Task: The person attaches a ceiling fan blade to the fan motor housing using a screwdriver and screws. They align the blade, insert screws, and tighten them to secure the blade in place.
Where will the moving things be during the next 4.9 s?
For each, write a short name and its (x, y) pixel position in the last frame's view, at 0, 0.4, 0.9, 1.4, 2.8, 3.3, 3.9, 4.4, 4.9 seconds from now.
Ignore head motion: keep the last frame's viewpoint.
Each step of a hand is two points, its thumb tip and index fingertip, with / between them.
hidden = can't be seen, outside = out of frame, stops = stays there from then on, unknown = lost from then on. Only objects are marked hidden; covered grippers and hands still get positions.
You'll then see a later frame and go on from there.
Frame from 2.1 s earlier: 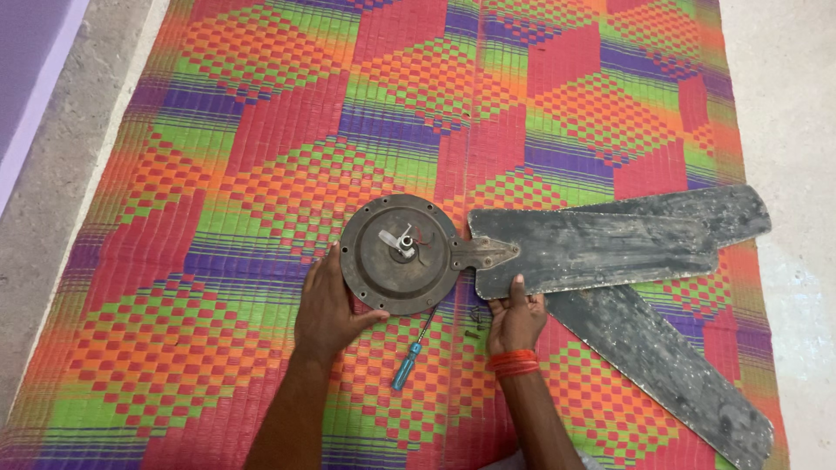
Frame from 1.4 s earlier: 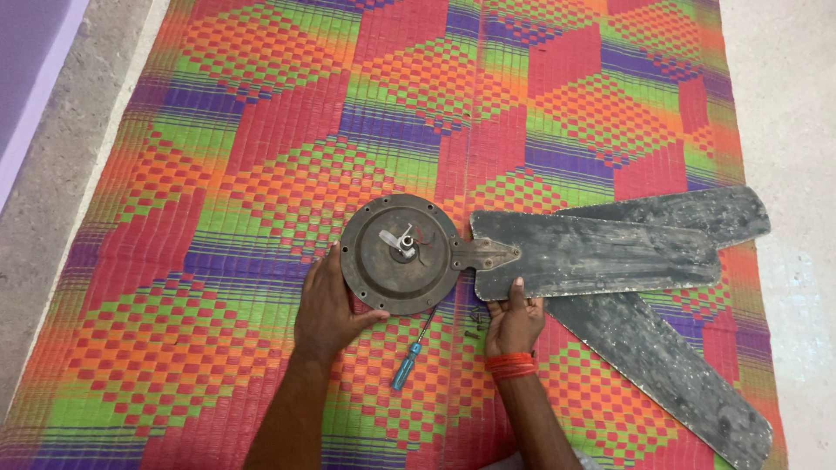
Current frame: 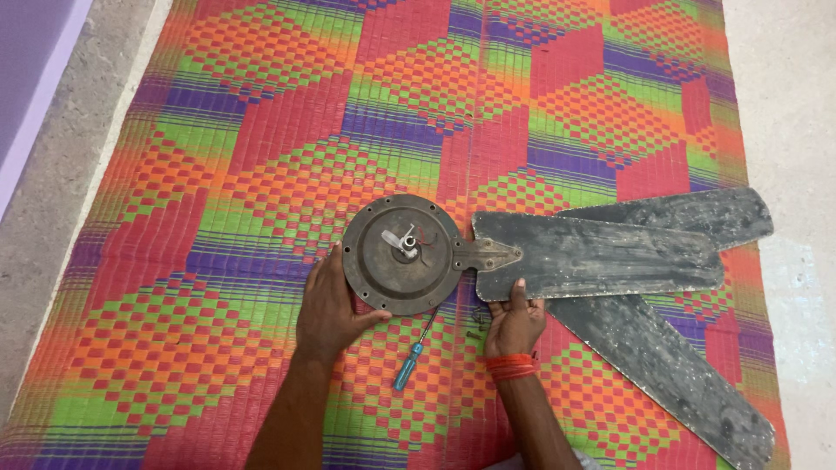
small dark screw: hidden hidden hidden hidden hidden hidden (504, 326) (487, 325) (496, 271)
right hand: (521, 281)/(520, 284) (522, 282)/(522, 282) (522, 281)/(521, 284) (522, 283)/(520, 287) (546, 287)/(522, 281) (554, 295)/(527, 296) (498, 324)/(505, 321) (487, 328)/(492, 320) (505, 279)/(505, 277)

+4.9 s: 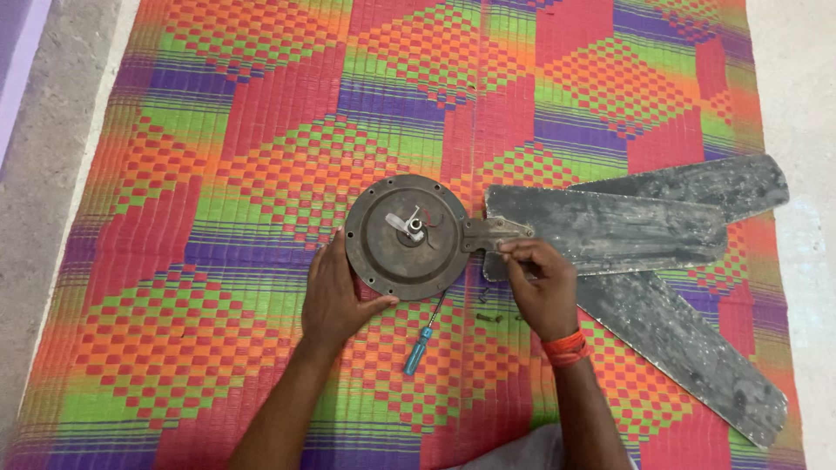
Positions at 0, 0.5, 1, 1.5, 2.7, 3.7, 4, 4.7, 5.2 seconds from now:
small dark screw: (499, 249) (473, 220) stops
left hand: (400, 305)/(337, 230) (373, 253)/(362, 236) (484, 309)/(469, 272) (507, 307)/(470, 251) (496, 309)/(461, 256) stops
right hand: (508, 257)/(509, 255) (481, 224)/(482, 219) (480, 224)/(481, 219) (478, 224)/(480, 217) (476, 225)/(473, 219) (470, 223)/(472, 212) (470, 224)/(476, 218) stops

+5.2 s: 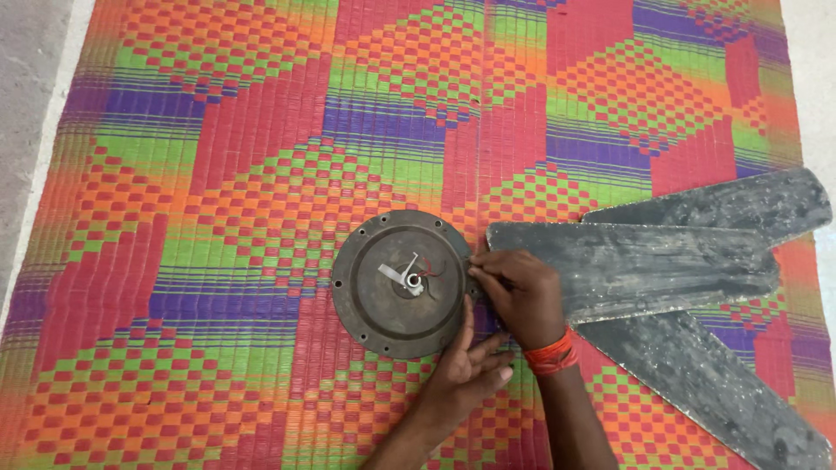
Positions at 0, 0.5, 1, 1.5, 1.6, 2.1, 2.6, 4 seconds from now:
small dark screw: hidden hidden hidden (488, 343) (487, 345) (505, 366) (466, 326) (477, 287)
left hand: (506, 370)/(461, 299) (504, 373)/(462, 301) (494, 384)/(494, 362) (480, 377)/(489, 355) (475, 381)/(488, 359) (497, 379)/(505, 368) (468, 338)/(461, 328) (513, 377)/(487, 321)
right hand: (475, 271)/(481, 263) (473, 272)/(480, 266) (472, 272)/(480, 268) (469, 270)/(475, 268) (470, 270)/(476, 268) (472, 270)/(477, 261) (486, 271)/(490, 268) (485, 291)/(486, 285)

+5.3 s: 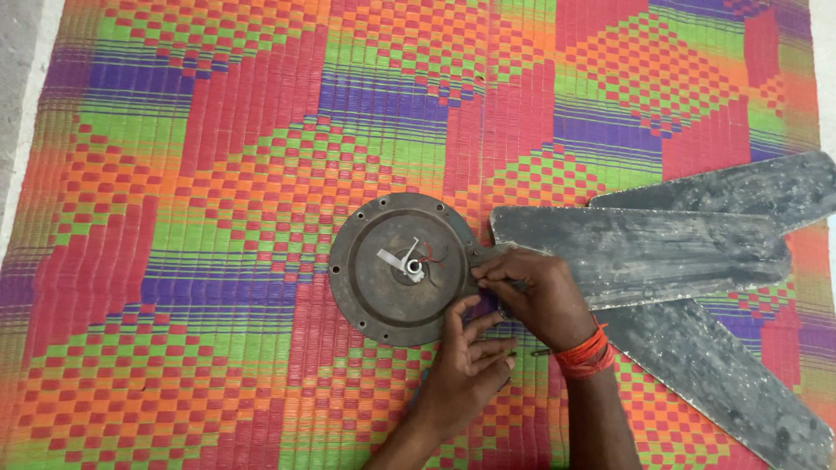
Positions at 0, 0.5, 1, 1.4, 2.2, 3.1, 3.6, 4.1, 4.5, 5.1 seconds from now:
left hand: (508, 360)/(480, 298) (509, 364)/(462, 282) stops

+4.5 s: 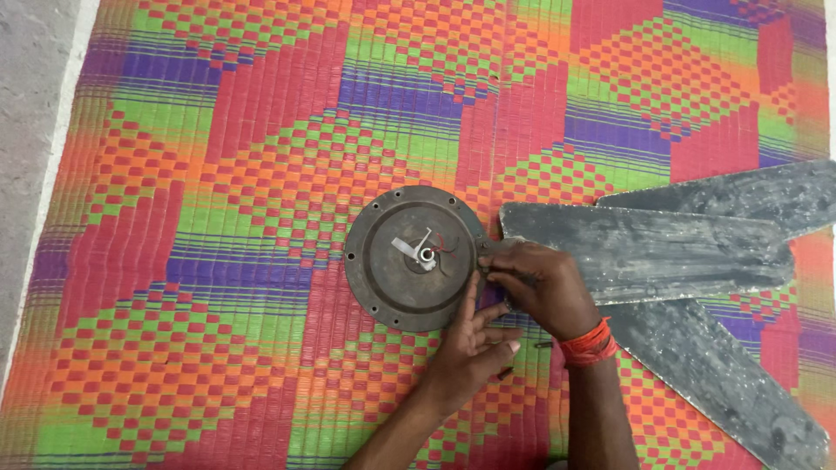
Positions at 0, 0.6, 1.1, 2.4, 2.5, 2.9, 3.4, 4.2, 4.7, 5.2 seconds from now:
small dark screw: (482, 269) (483, 273) (509, 255) (483, 274) stops
left hand: (512, 346)/(471, 273) (511, 346)/(472, 274) (512, 345)/(469, 275) (511, 348)/(481, 295) (514, 347)/(492, 305) (519, 348)/(519, 345) (518, 346)/(518, 339) (516, 348)/(517, 343) (504, 337)/(503, 324) (501, 334)/(499, 313)
right hand: (494, 276)/(490, 259) (490, 280)/(491, 261) (515, 262)/(518, 248) (485, 277)/(497, 266) (484, 280)/(495, 269) (482, 275)/(499, 266) (481, 276)/(499, 267) (480, 277)/(494, 274) (483, 274)/(495, 268) (485, 277)/(491, 268)

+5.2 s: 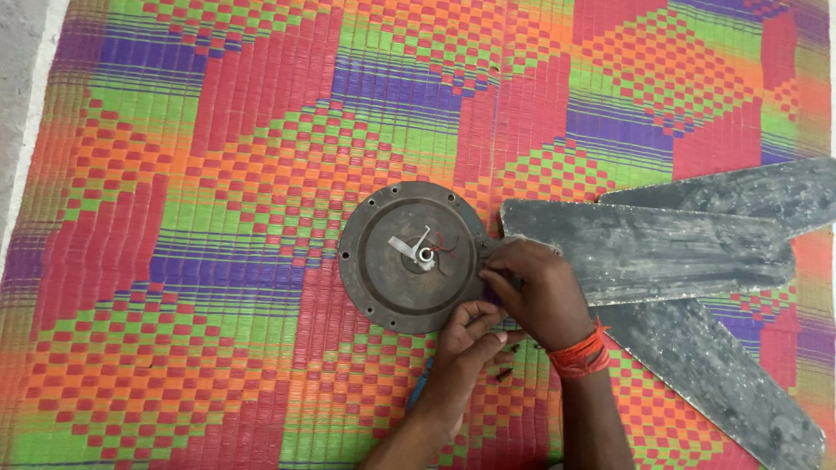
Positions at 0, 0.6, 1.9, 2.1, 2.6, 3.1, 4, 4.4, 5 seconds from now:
small dark screw: (482, 269) (480, 271) (557, 330) hidden hidden hidden hidden hidden hidden
left hand: (501, 333)/(499, 310) (501, 336)/(500, 304) (497, 336)/(496, 317) (496, 335)/(496, 319) (493, 335)/(497, 322) (491, 339)/(495, 327) (482, 351)/(498, 326) stops
right hand: (486, 275)/(491, 265) (483, 278)/(496, 264) (563, 345)/(558, 338) (577, 358)/(571, 358) (500, 392)/(516, 391) (529, 357)/(531, 339) (556, 344)/(551, 331) (518, 347)/(510, 333) (556, 341)/(556, 331)

